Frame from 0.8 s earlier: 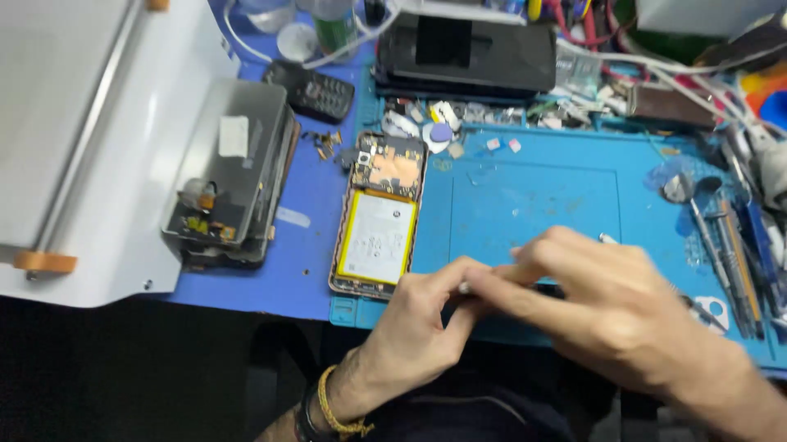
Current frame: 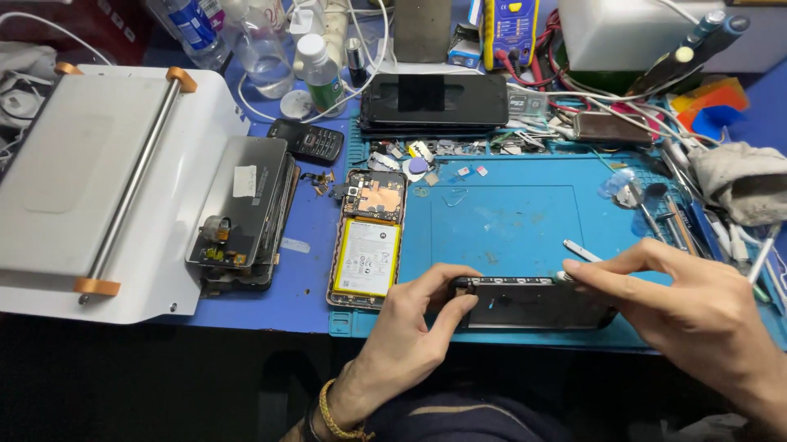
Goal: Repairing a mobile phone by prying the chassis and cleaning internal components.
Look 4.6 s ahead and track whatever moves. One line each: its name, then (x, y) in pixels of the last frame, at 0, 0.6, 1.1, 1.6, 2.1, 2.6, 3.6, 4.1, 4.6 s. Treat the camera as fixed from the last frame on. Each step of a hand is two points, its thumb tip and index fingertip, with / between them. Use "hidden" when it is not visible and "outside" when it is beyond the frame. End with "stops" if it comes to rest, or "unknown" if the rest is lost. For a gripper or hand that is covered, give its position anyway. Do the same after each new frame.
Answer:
black phone back housing: (535, 303) (498, 259) (510, 266) (505, 265) (508, 273) (512, 273) (516, 273) stops
small white brush with green bristles: (566, 275) (545, 264) (556, 235) (549, 245) (562, 247) (556, 240) (556, 241) (547, 239) (571, 255)
left hand: (473, 301)/(476, 278) (508, 243)/(509, 210) (523, 257)/(519, 238) (520, 259)/(517, 241) (523, 265)/(522, 244) (530, 266)/(532, 246) (538, 270)/(535, 255) (549, 276)/(546, 258) (536, 273)/(550, 248)
right hand: (618, 298)/(575, 263) (549, 273)/(555, 250) (562, 235)/(578, 222) (557, 243)/(571, 229) (575, 243)/(584, 230) (571, 237)/(582, 233) (578, 235)/(588, 228) (576, 239)/(580, 233) (582, 249)/(591, 244)

